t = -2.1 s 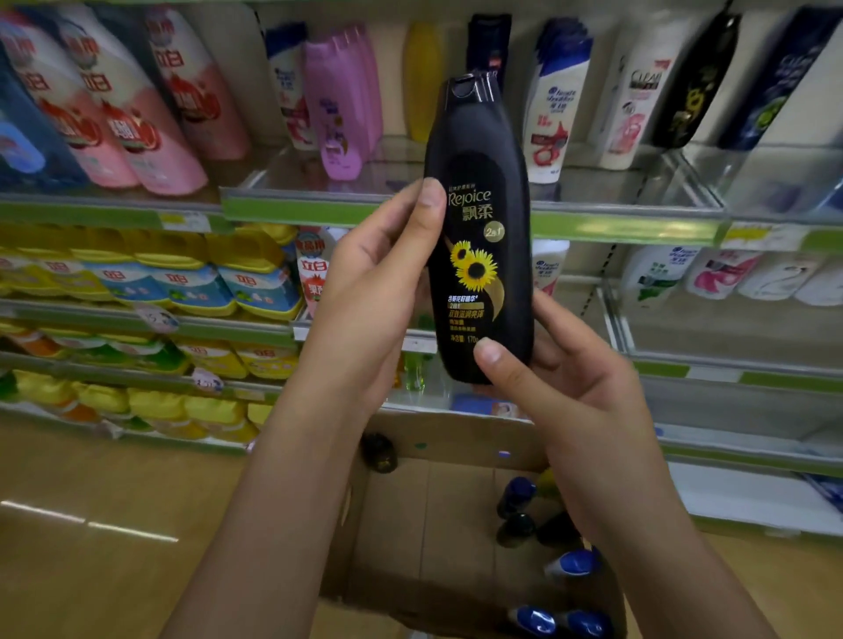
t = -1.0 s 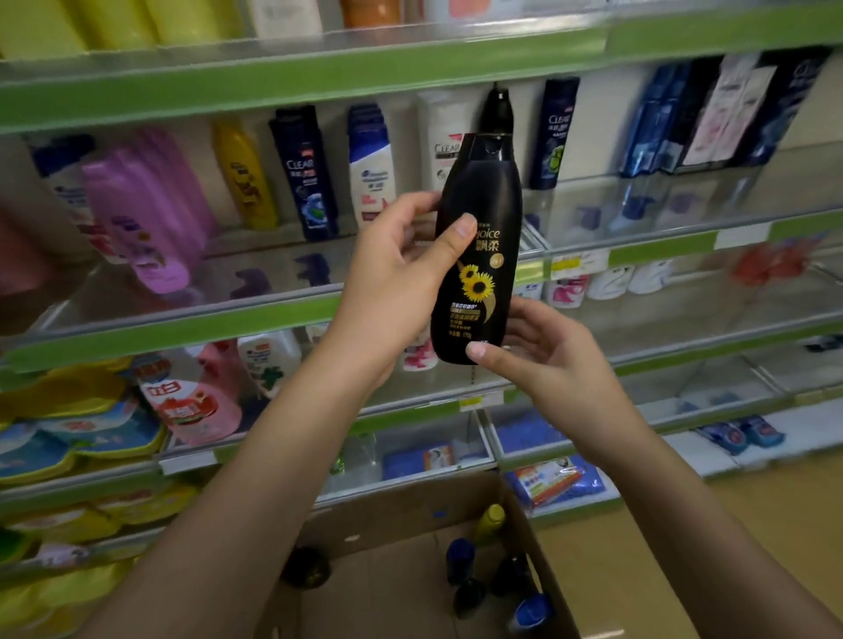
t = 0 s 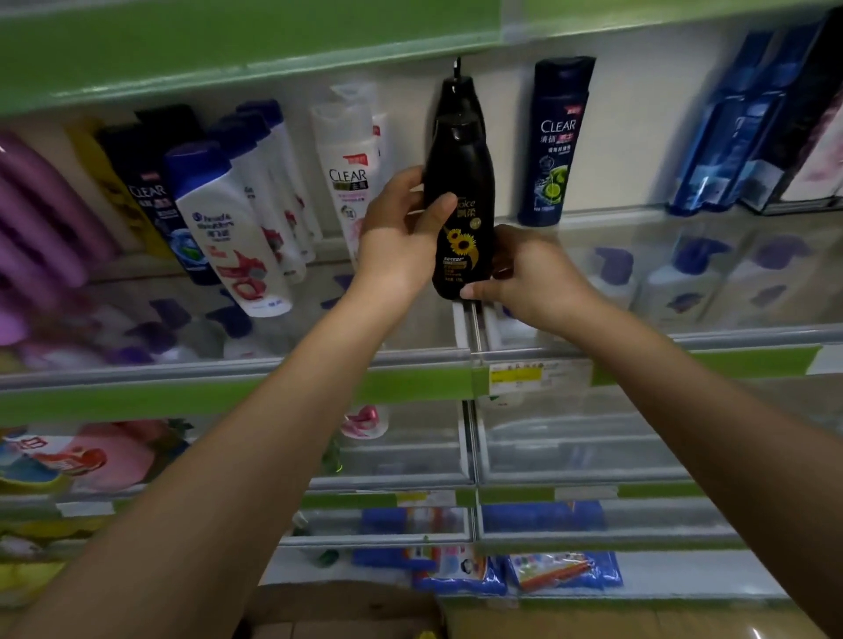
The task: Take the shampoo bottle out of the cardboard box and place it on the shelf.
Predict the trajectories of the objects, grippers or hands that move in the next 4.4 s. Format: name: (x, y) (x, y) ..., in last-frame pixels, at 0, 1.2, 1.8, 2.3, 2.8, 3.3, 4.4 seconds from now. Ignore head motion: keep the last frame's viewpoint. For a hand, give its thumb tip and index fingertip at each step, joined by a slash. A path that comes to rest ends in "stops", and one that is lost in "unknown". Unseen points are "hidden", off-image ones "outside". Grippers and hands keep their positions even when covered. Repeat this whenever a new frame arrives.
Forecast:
black Rejoice sunflower shampoo bottle: (461, 211) (462, 178) (464, 177) (465, 189) stops
left hand: (447, 194)/(435, 170) (446, 165)/(433, 148) (451, 166)/(440, 148) (459, 211)/(422, 186) (273, 431)/(274, 399) outside outside
right hand: (458, 292)/(469, 248) (462, 248)/(470, 219) (464, 247)/(472, 219) (474, 253)/(500, 209) (401, 348)/(408, 319) outside/(107, 636) outside

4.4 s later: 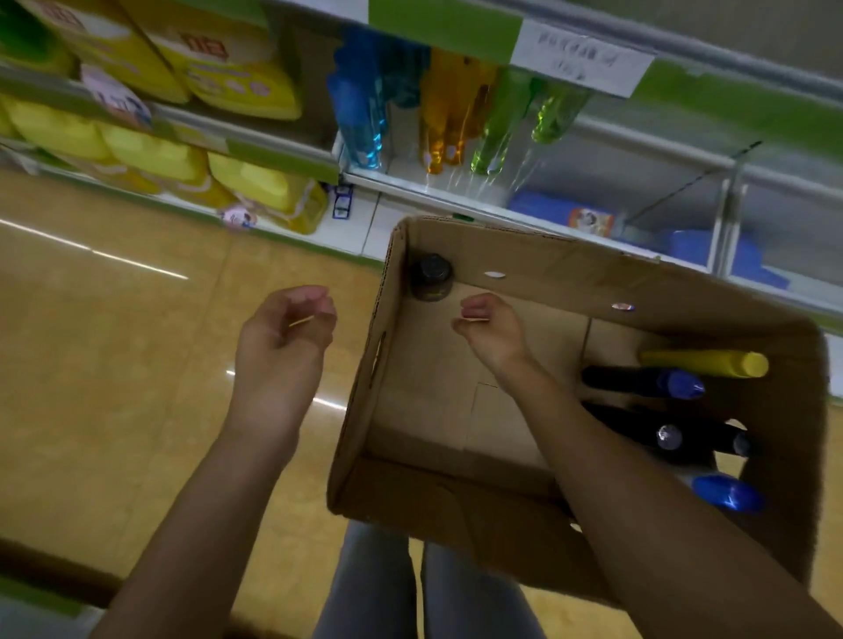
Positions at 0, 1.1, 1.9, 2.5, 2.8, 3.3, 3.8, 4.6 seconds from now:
black Rejoice sunflower shampoo bottle: (429, 275) (450, 302) (756, 158) hidden hidden hidden hidden hidden
right hand: (453, 324)/(459, 308) (411, 348)/(425, 329) unknown

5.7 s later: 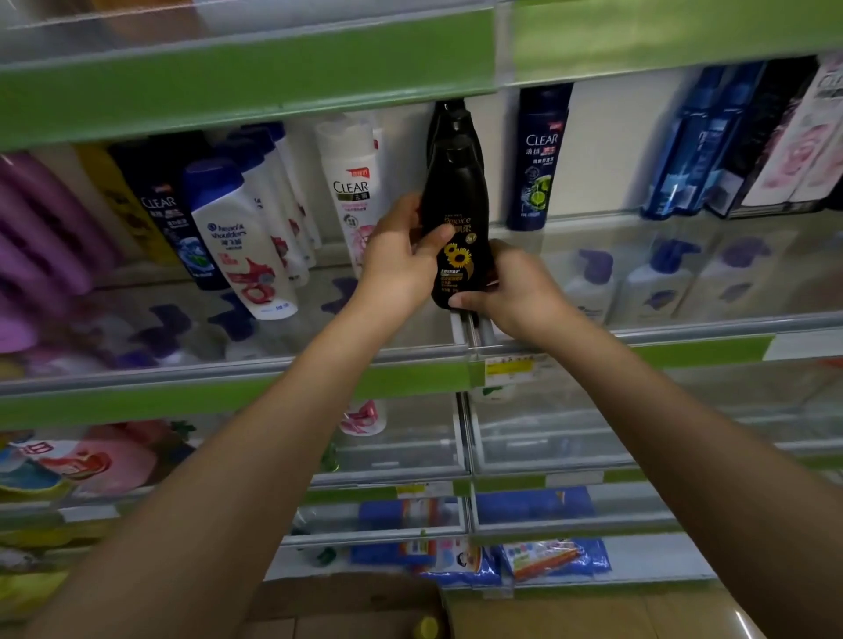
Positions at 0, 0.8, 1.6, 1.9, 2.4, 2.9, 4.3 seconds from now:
left hand: (443, 225)/(434, 204) (443, 215)/(433, 189) (393, 290)/(378, 259) (299, 405)/(294, 373) outside/(133, 632) outside outside
right hand: (448, 298)/(463, 257) (450, 284)/(468, 248) (468, 296)/(503, 259) (409, 367)/(423, 331) (245, 606)/(272, 562) outside/(354, 630) outside

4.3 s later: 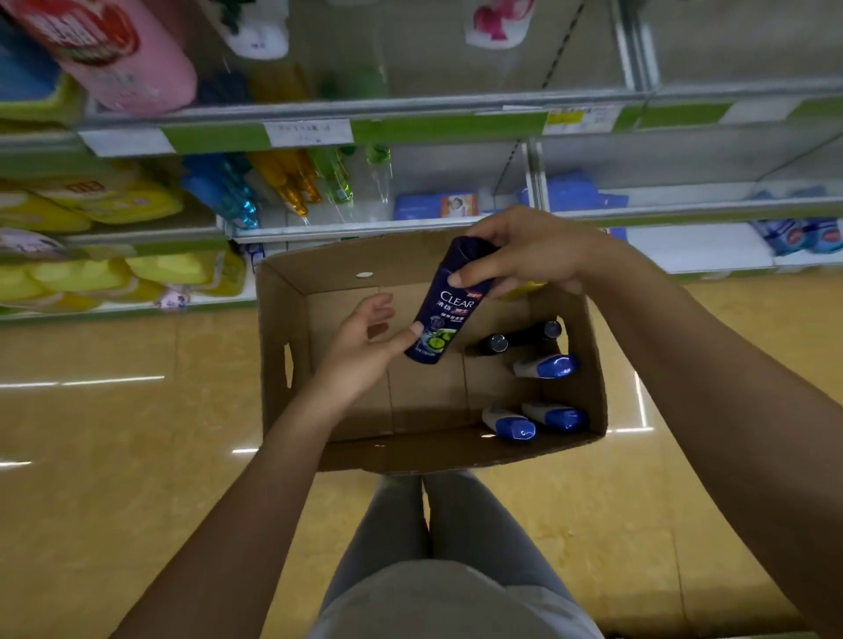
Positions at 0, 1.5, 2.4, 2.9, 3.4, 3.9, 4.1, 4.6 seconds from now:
dark blue Clear lime shampoo bottle: (450, 300) hidden hidden hidden hidden hidden hidden outside

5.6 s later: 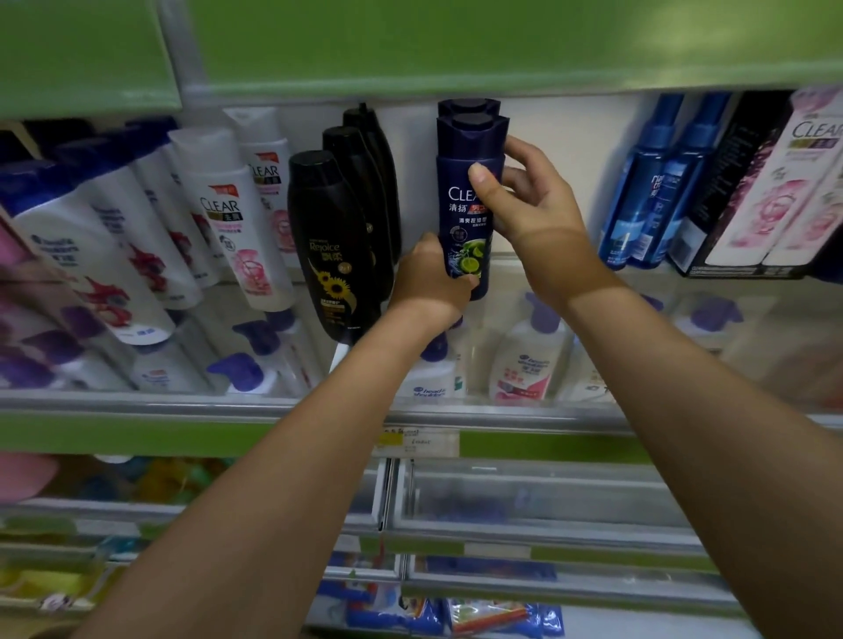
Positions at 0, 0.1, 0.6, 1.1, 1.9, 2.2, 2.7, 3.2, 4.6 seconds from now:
dark blue Clear lime shampoo bottle: (469, 207) (470, 204) (476, 236) stops
left hand: (473, 271)/(455, 247) (481, 271)/(456, 249) (431, 347)/(426, 328) outside outside outside outside outside outside
right hand: (474, 181)/(485, 153) (481, 178)/(491, 165) (502, 288)/(507, 272) (140, 595)/(145, 577) outside outside outside outside outside

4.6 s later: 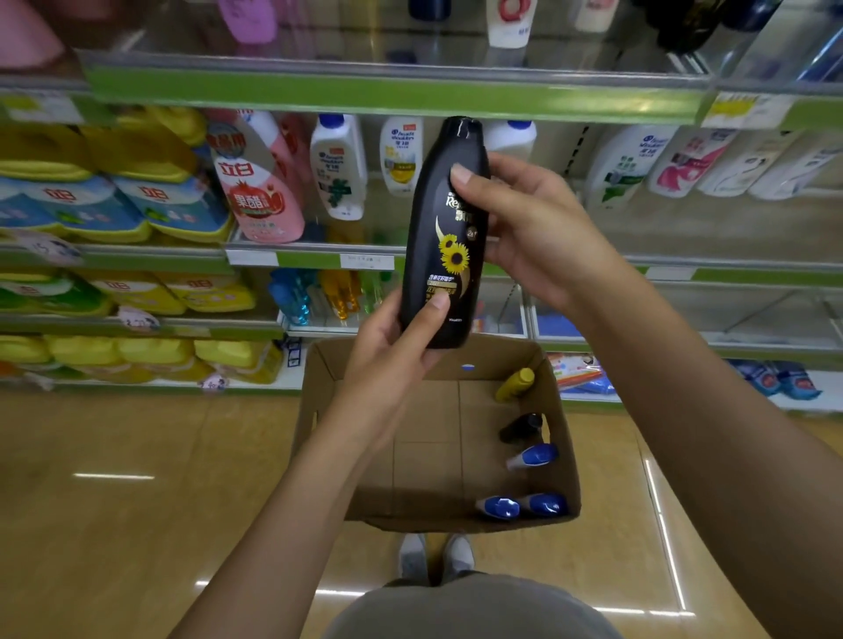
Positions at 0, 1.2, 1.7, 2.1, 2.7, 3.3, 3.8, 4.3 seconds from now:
black Rejoice sunflower shampoo bottle: (445, 235) (507, 172) (712, 55) outside outside outside outside outside
left hand: (449, 300)/(445, 276) (491, 249)/(489, 232) (692, 147)/(675, 109) (748, 25)/outside (719, 30)/outside (710, 13)/outside (713, 12)/outside (696, 78)/(691, 46)
right hand: (452, 179)/(443, 170) (509, 120)/(505, 106) (767, 9)/outside outside outside outside outside (767, 18)/outside

